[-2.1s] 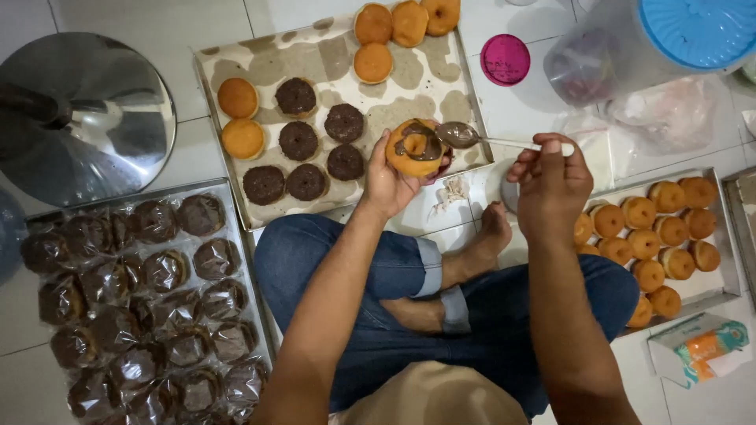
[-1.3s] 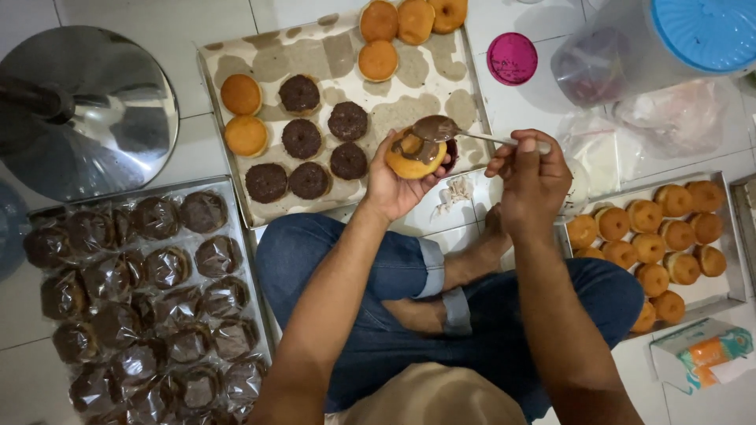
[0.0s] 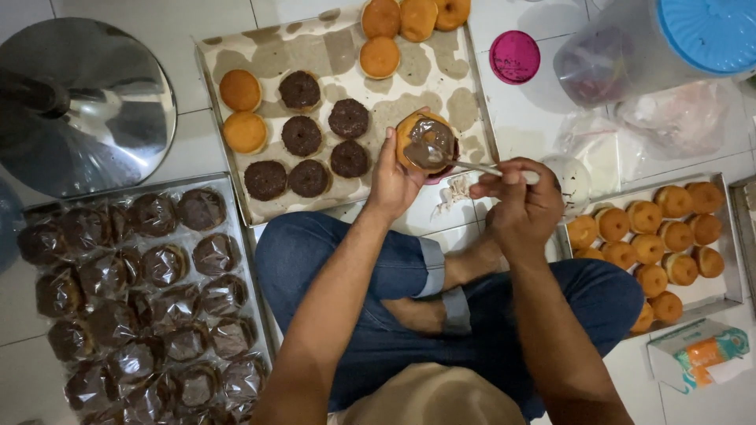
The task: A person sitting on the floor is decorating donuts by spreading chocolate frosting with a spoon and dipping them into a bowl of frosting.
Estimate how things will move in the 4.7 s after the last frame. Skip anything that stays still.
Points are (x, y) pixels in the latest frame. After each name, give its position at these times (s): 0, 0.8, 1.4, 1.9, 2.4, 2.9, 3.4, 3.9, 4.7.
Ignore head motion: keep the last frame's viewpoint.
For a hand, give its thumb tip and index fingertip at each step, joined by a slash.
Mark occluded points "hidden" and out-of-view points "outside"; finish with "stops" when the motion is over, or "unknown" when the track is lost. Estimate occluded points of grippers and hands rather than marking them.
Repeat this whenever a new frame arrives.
ring donut with chocolate frosting: (425, 142) (422, 149) (430, 162) (434, 170) (418, 156) (396, 135) (395, 133) (402, 135) (429, 158)
metal spoon: (472, 166) (499, 147) (476, 148) (480, 150) (505, 129) (449, 154) (463, 157) (505, 140) (477, 133)
left hand: (391, 124)/(424, 113) (386, 119)/(433, 125) (394, 123)/(446, 142) (394, 131)/(451, 157) (368, 117)/(431, 132) (354, 110)/(392, 115) (360, 110)/(388, 119) (370, 114)/(392, 120) (404, 112)/(439, 130)
right hand: (517, 168)/(505, 169) (556, 152)/(538, 149) (540, 141)/(519, 144) (530, 135)/(512, 141) (570, 115)/(545, 121) (460, 147)/(453, 146) (508, 152)/(493, 152) (555, 134)/(539, 137) (525, 132)/(512, 133)

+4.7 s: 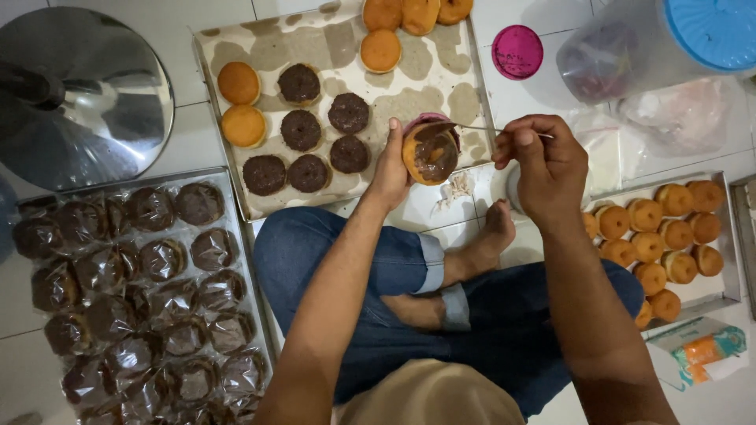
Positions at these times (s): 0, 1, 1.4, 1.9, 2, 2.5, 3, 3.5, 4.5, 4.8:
ring donut with chocolate frosting: (430, 153) (431, 144) (432, 143) (431, 144) (430, 146) (433, 148) (437, 145) stops
metal spoon: (478, 129) (484, 148) (499, 155) (498, 157) (501, 156) (488, 132) (496, 131) (509, 136) (496, 148) (498, 145)
left hand: (404, 107)/(440, 126) (394, 122)/(425, 103) (397, 120)/(427, 105) (399, 119)/(434, 119) (400, 124)/(429, 140) (400, 120)/(436, 114) (403, 129)/(433, 110) (403, 132)/(429, 107) stops
right hand: (527, 128)/(514, 129) (539, 136)/(519, 140) (554, 145)/(535, 149) (563, 146)/(540, 150) (563, 146)/(539, 152) (544, 122)/(520, 127) (548, 125)/(528, 128) (573, 129)/(551, 134) (515, 164)/(514, 161) (537, 156)/(530, 151)

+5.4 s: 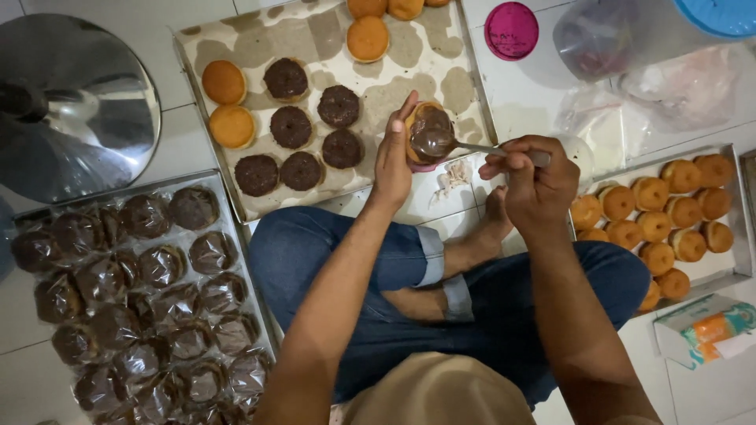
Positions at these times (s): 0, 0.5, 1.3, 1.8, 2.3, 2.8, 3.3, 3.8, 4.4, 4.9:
ring donut with chocolate frosting: (429, 132) (428, 137) (429, 143) (427, 144) (434, 154) (425, 144) (427, 138) (433, 137) (441, 142) (439, 142)
metal spoon: (480, 148) (489, 142) (523, 135) (524, 149) (523, 138) (518, 170) (505, 175) (493, 168) (500, 142) (505, 131)
left hand: (398, 125)/(412, 95) (391, 116)/(415, 100) (395, 119)/(428, 100) (395, 119)/(435, 104) (405, 123)/(449, 110) (391, 115)/(435, 101) (391, 116)/(429, 99) (396, 118)/(429, 101) (400, 125)/(436, 107) (403, 127)/(437, 106)
right hand: (515, 155)/(511, 150) (536, 145)/(524, 143) (587, 133)/(565, 136) (585, 139)/(563, 147) (587, 129)/(564, 133) (589, 167)/(562, 168) (561, 184)/(545, 182) (537, 177)/(525, 176) (556, 149)/(539, 143) (558, 135)/(545, 132)

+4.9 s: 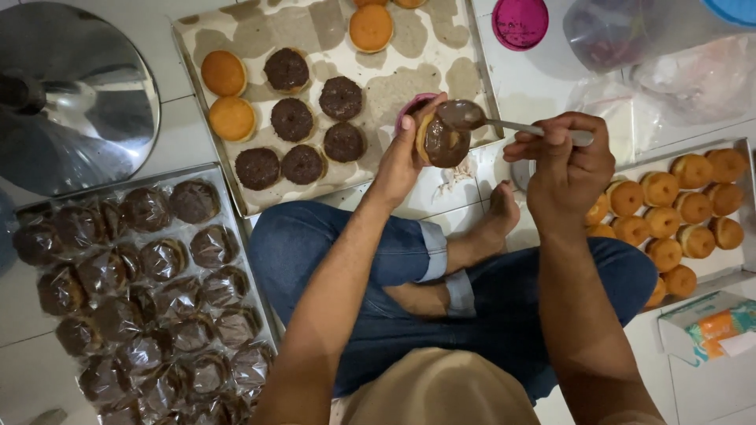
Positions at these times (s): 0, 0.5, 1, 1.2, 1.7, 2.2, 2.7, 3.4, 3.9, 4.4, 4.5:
ring donut with chocolate frosting: (443, 136) (443, 133) (438, 130) (430, 127) (432, 129) (426, 119) (426, 123) (427, 125) (414, 118) (408, 119) (416, 122)
metal spoon: (512, 125) (497, 138) (500, 141) (514, 140) (507, 138) (493, 146) (514, 120) (494, 129) (505, 139) (452, 143) (462, 144)
left hand: (405, 120)/(441, 98) (404, 122)/(439, 95) (394, 117)/(434, 93) (382, 108)/(427, 89) (386, 107)/(428, 93) (379, 107)/(420, 91) (375, 102)/(424, 93) (377, 108)/(417, 87) (369, 107)/(406, 84) (362, 106)/(397, 84) (371, 109)/(402, 89)
right hand: (568, 130)/(553, 126) (552, 141)/(540, 139) (559, 138)/(543, 142) (583, 143)/(558, 144) (568, 132)/(547, 134) (551, 157)/(532, 153) (580, 119)/(555, 121) (555, 122)/(535, 126) (566, 137)/(549, 137) (458, 140)/(466, 135) (502, 133)/(506, 125)

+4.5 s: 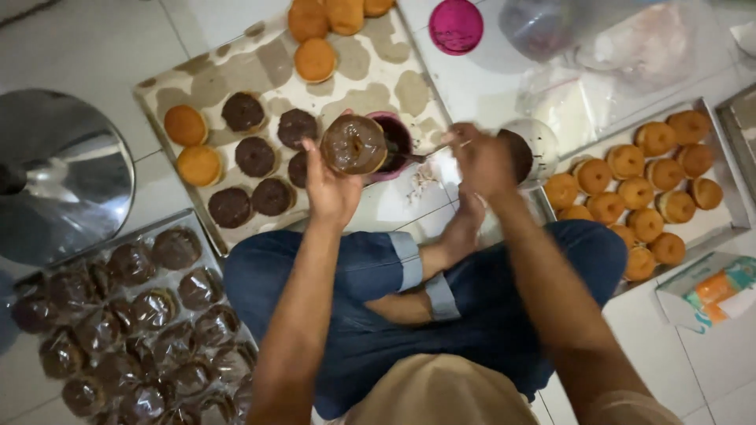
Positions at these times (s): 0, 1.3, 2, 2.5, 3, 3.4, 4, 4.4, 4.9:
ring donut with chocolate frosting: (354, 144) (429, 158) (482, 147) (506, 131) (521, 136) (510, 144) (493, 155) (488, 152) (498, 158)
left hand: (308, 140)/(336, 116) (384, 142)/(418, 125) (447, 126)/(477, 118) (463, 112)/(502, 104) (465, 116)/(509, 106) (438, 129)/(471, 123) (455, 137)/(466, 134) (469, 151)/(469, 138) (470, 156)/(467, 138)
right hand: (449, 138)/(454, 129) (546, 146)/(545, 136) (551, 134)/(534, 126) (541, 129)/(526, 118) (546, 121)/(533, 116) (533, 130)/(525, 127) (498, 149)/(493, 143) (470, 156)/(479, 156) (499, 162)/(501, 164)

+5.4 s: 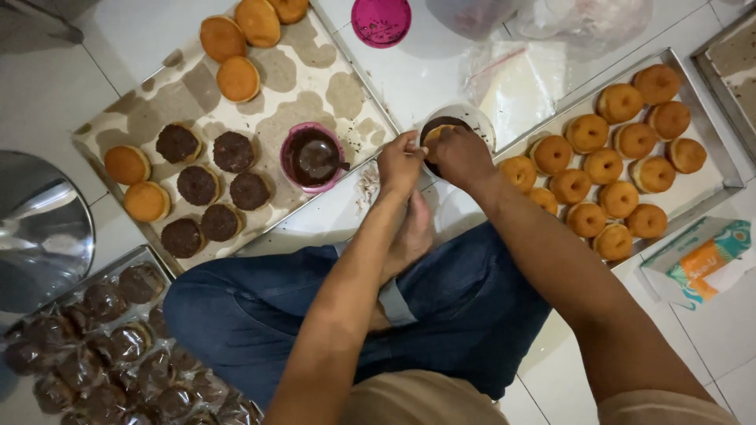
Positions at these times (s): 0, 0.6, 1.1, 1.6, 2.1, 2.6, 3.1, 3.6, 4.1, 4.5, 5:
ring donut with chocolate frosting: (442, 144) (450, 140) (451, 142) (442, 144) (438, 135) (446, 135) (474, 134) (454, 138) (441, 143) (438, 140) (447, 132)
left hand: (424, 149)/(417, 133) (424, 149)/(416, 133) (422, 148)/(415, 134) (423, 148)/(417, 135) (424, 148)/(416, 135) (418, 147)/(413, 136) (431, 155)/(433, 133) (410, 155)/(409, 134) (423, 145)/(418, 131) (417, 145)/(411, 140) (426, 151)/(416, 142)
right hand: (440, 154)/(441, 151) (459, 154)/(452, 135) (464, 157)/(464, 144) (441, 160)/(443, 148) (436, 151)/(438, 147) (476, 132)/(468, 123) (499, 134)/(489, 122) (479, 129)/(477, 122) (446, 154)/(447, 147) (443, 155)/(444, 155) (446, 139)/(453, 134)

